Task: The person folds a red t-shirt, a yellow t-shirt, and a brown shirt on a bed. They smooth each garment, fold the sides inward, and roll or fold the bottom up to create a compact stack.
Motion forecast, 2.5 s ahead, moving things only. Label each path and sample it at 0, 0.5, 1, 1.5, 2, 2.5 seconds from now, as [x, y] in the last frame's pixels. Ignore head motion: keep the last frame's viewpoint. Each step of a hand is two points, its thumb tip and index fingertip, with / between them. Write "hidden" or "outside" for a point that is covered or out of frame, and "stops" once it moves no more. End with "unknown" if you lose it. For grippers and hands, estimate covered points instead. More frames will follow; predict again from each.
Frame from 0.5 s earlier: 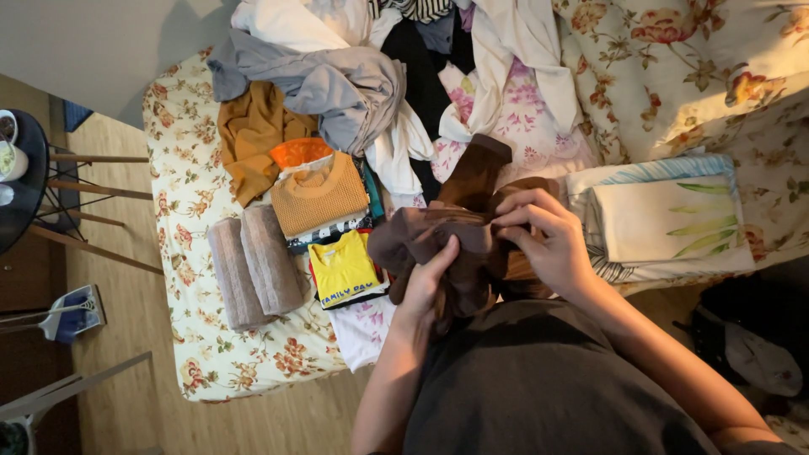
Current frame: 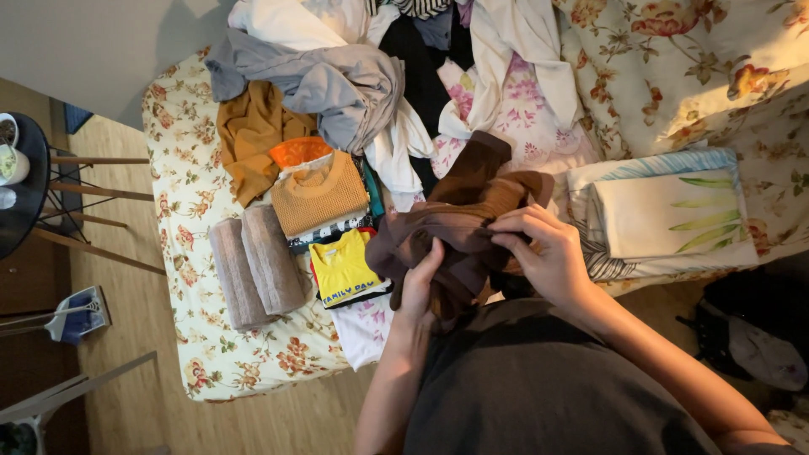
dark brown shirt: [458, 234] [459, 234] [458, 235] [459, 237] [463, 238] [474, 232]
left hand: [430, 247]/[436, 233] [444, 254]/[443, 232] [477, 253]/[467, 227] [471, 254]/[463, 224] [455, 244]/[446, 233] [503, 270]/[491, 224]
right hand: [493, 234]/[491, 232] [488, 234]/[491, 229] [494, 232]/[501, 220] [497, 232]/[502, 220] [499, 234]/[503, 224] [489, 253]/[491, 240]

